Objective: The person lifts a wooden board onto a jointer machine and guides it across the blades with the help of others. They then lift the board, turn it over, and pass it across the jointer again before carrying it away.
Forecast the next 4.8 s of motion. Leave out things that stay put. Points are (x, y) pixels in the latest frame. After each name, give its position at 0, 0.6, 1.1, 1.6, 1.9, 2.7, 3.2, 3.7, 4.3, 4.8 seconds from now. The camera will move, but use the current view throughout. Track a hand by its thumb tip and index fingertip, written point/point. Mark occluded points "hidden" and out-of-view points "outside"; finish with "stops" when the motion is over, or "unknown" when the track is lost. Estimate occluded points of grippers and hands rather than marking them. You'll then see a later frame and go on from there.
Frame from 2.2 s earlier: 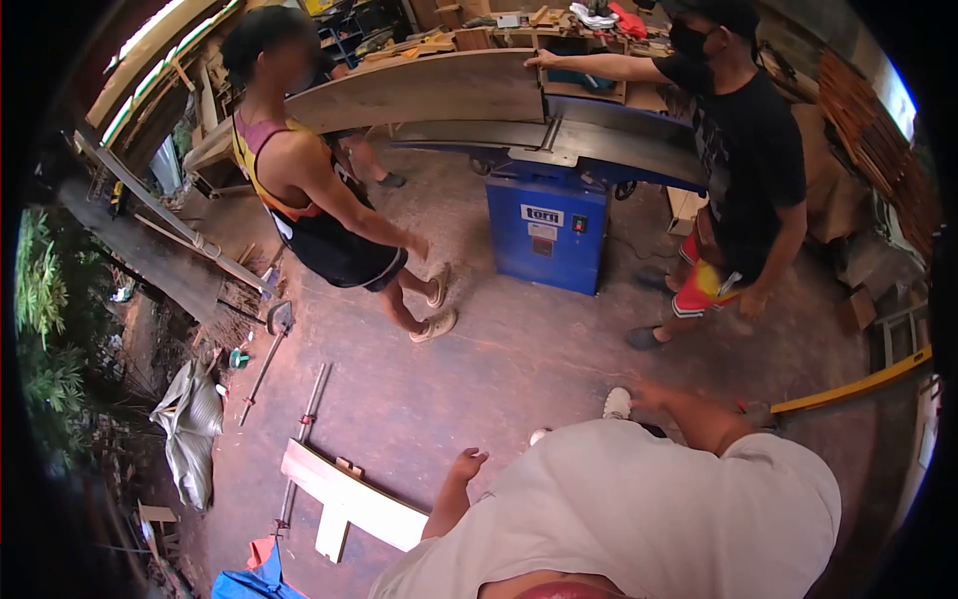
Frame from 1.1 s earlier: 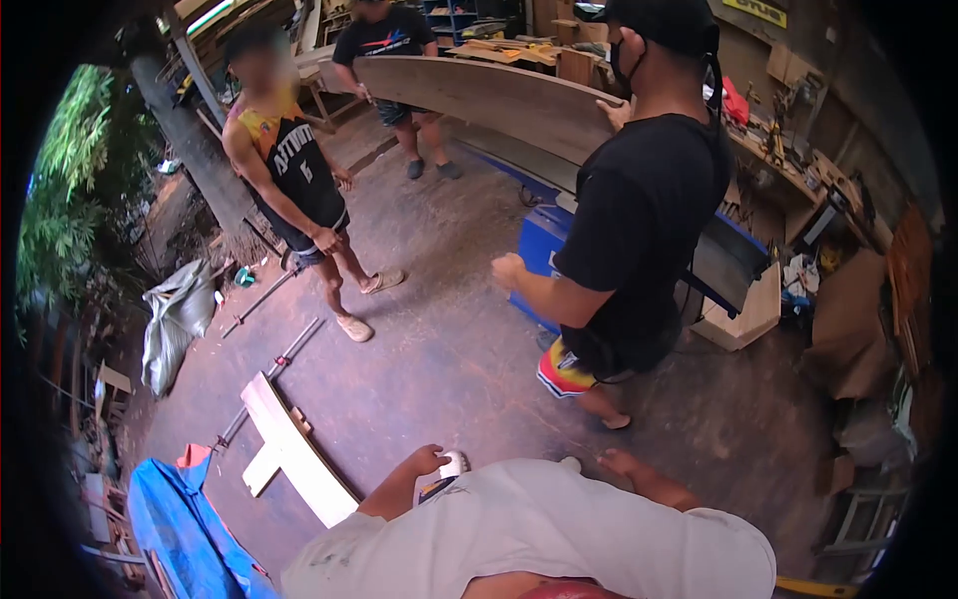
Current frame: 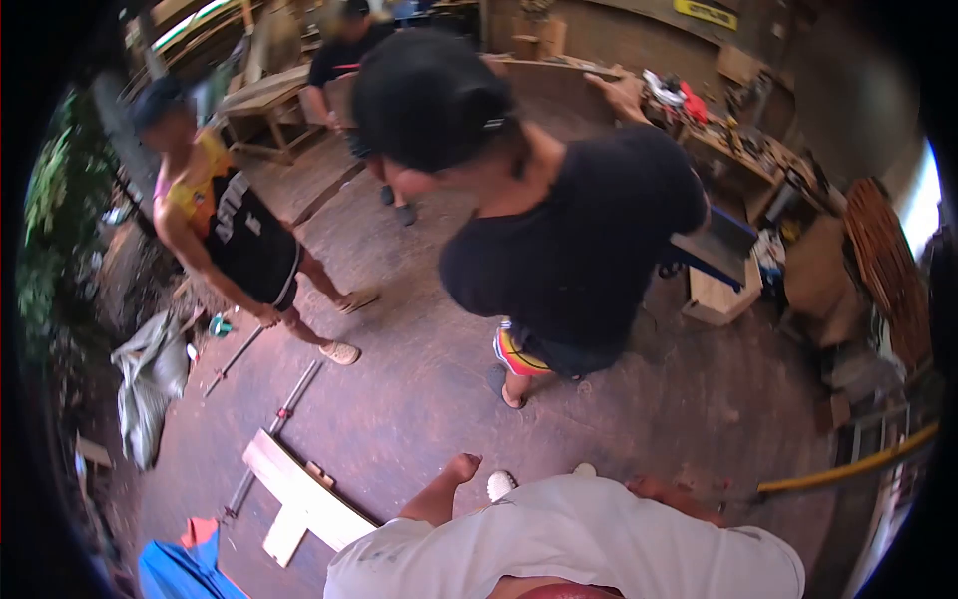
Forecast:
left hand: (482, 457)/(474, 467) (513, 499)/(515, 495) (590, 524)/(568, 537) (564, 539)/(553, 533) (563, 533)/(546, 535) (561, 529)/(547, 527) (563, 529)/(548, 524) (571, 522)/(556, 517) (559, 528)/(544, 524) (567, 525)/(552, 520)
right hand: (622, 485)/(632, 478) (655, 499)/(652, 497) (680, 517)/(680, 522) (683, 524)/(683, 536) (678, 513)/(679, 525) stops

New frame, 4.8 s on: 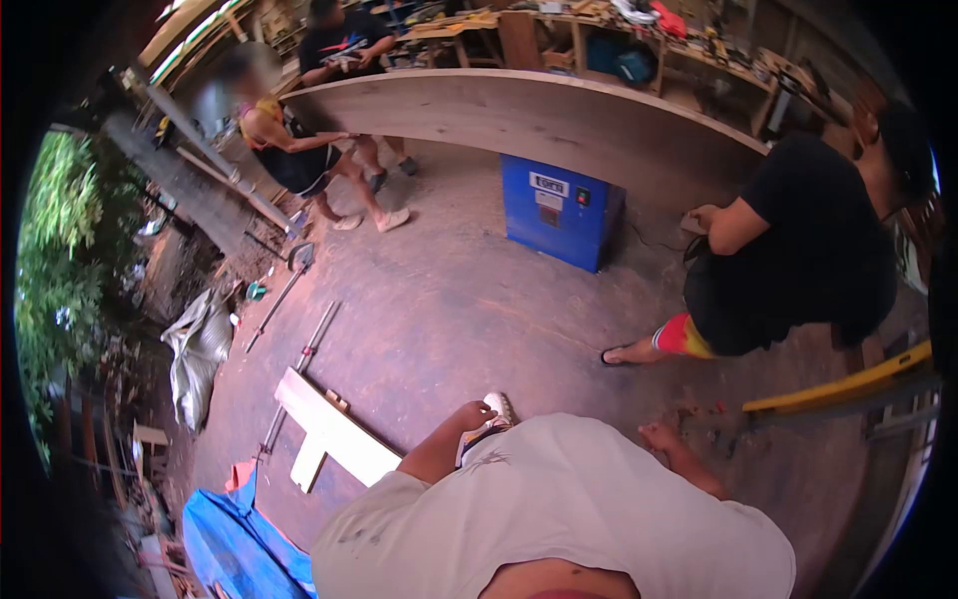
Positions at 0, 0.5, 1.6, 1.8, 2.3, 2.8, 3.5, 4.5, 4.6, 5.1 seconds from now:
long wooden board: (531, 120) (531, 120) (531, 120) (531, 120) (779, 177) (733, 177) (729, 169) (734, 173) (718, 184) (727, 163)
left hand: (497, 414)/(489, 411) (521, 413)/(512, 409) (643, 281)/(643, 276) (676, 255)/(677, 251) (735, 215)/(727, 210) (714, 168)/(683, 149) (715, 163)/(683, 145) unknown
right hand: (637, 427)/(643, 441) (653, 441)/(656, 453) (776, 183)/(791, 165) (797, 144)/(811, 118) (801, 156)/(801, 128) (801, 151)/(802, 138) (799, 150)/(798, 134) (759, 117)/(750, 97) (745, 109)/(734, 90) (730, 104)/(717, 83)

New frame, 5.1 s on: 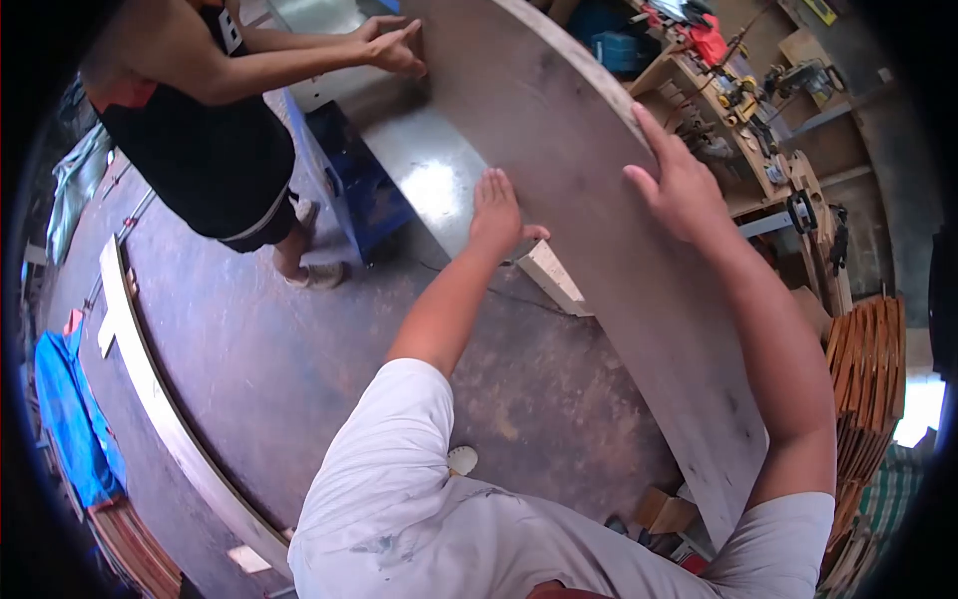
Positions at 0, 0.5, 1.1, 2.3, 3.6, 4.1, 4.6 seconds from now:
long wooden board: (621, 240) (602, 231) (602, 226) (585, 203) (565, 139) (560, 142) (557, 142)
left hand: (545, 233)/(495, 171) (538, 219)/(485, 159) (532, 212)/(481, 152) (526, 199)/(474, 141) unknown
right hand: (633, 171)/(637, 107) (615, 148)/(616, 83) (603, 134)/(604, 74) (591, 113)/(593, 58) (599, 122)/(604, 57) stops

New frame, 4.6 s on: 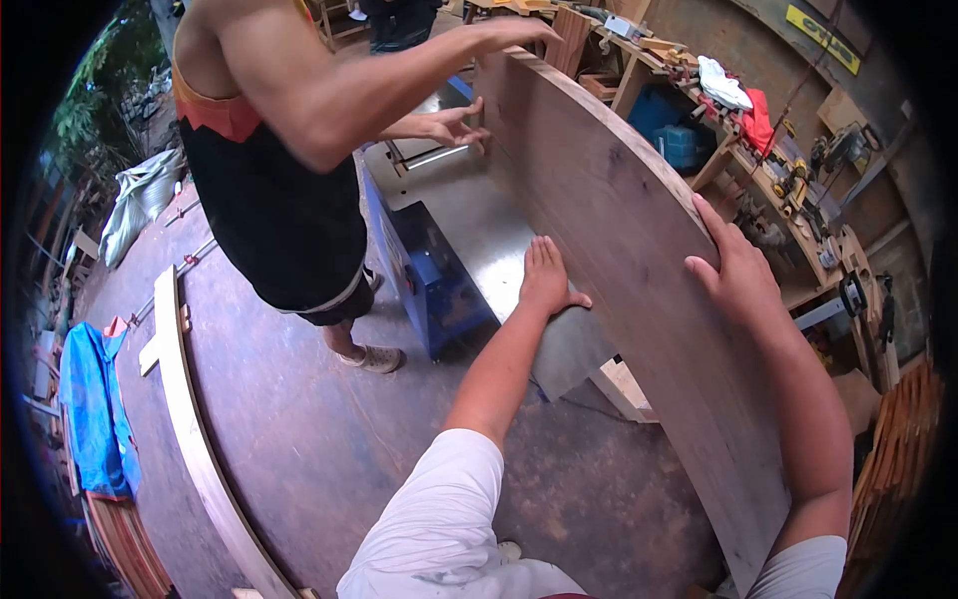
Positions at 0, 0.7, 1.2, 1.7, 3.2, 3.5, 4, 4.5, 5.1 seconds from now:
long wooden board: (659, 292) (661, 292) (654, 293) (660, 296) (678, 322) (677, 326) (684, 334) stops
right hand: (695, 264)/(699, 197) (681, 256)/(683, 187) (685, 253)/(686, 186) (694, 266)/(696, 196) (695, 262)/(698, 197) (695, 260)/(699, 197) (693, 256)/(696, 198) (683, 251)/(685, 192) (679, 243)/(686, 184)

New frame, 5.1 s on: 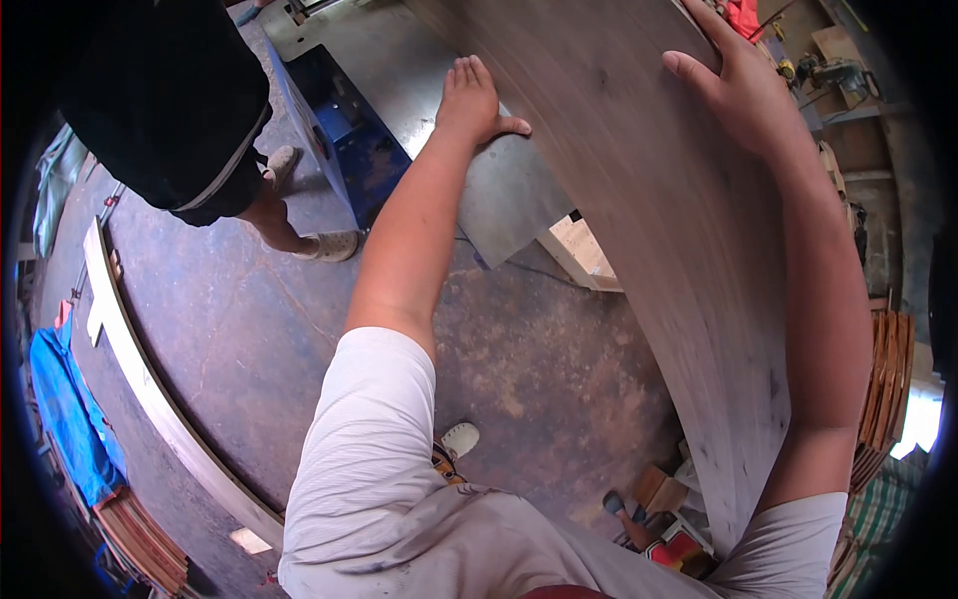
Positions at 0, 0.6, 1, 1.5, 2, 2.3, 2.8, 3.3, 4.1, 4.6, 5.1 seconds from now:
long wooden board: (666, 195) (668, 183) (668, 180) (664, 182) (671, 187) (657, 199) (704, 361) (631, 176) (666, 314) (632, 203) (640, 228)
left hand: (526, 130)/(472, 57) (500, 100)/(449, 34) (497, 93)/(448, 33) (523, 123)/(469, 54) (522, 120)/(470, 51) (521, 121)/(478, 51) (500, 106)/(477, 49) (521, 123)/(475, 50) (524, 135)/(500, 82) (521, 161)/(482, 85) (524, 160)/(480, 78)
right hand: (681, 60)/outside outside unknown

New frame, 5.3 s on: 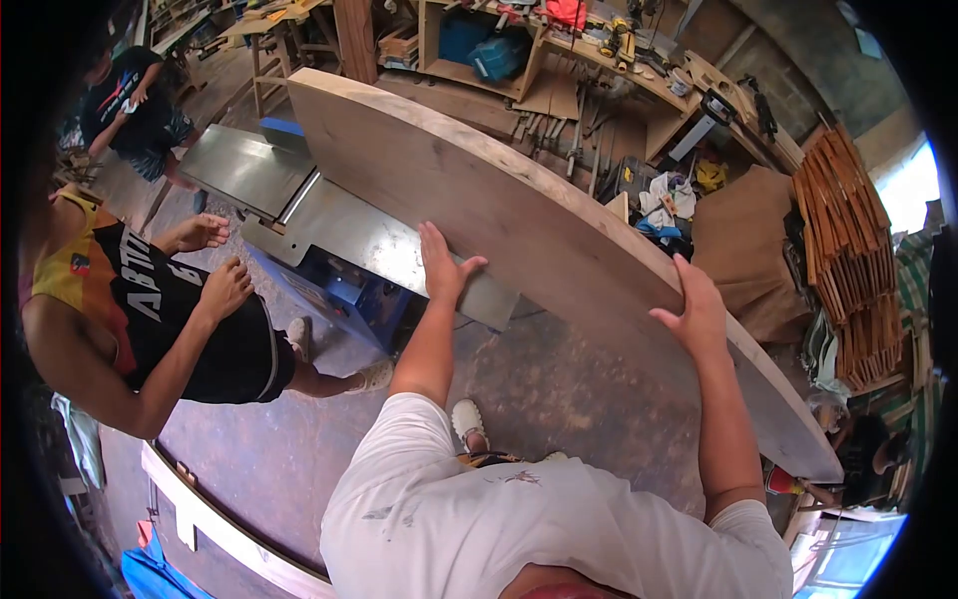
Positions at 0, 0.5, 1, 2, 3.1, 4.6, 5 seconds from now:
long wooden board: (576, 255) (594, 289) (609, 317) (634, 417) (625, 414) stops
left hand: (484, 260)/(427, 223) (507, 287)/(451, 245) (507, 331)/(488, 292) (458, 446)/(441, 452) (349, 531)/(349, 517) (282, 566)/(280, 551) (265, 568)/(263, 554)
right hand: (652, 316)/(679, 256) (683, 363)/(713, 321) (699, 399)/(731, 360) (671, 454)/(704, 419) (444, 597)/(462, 584) outside outside

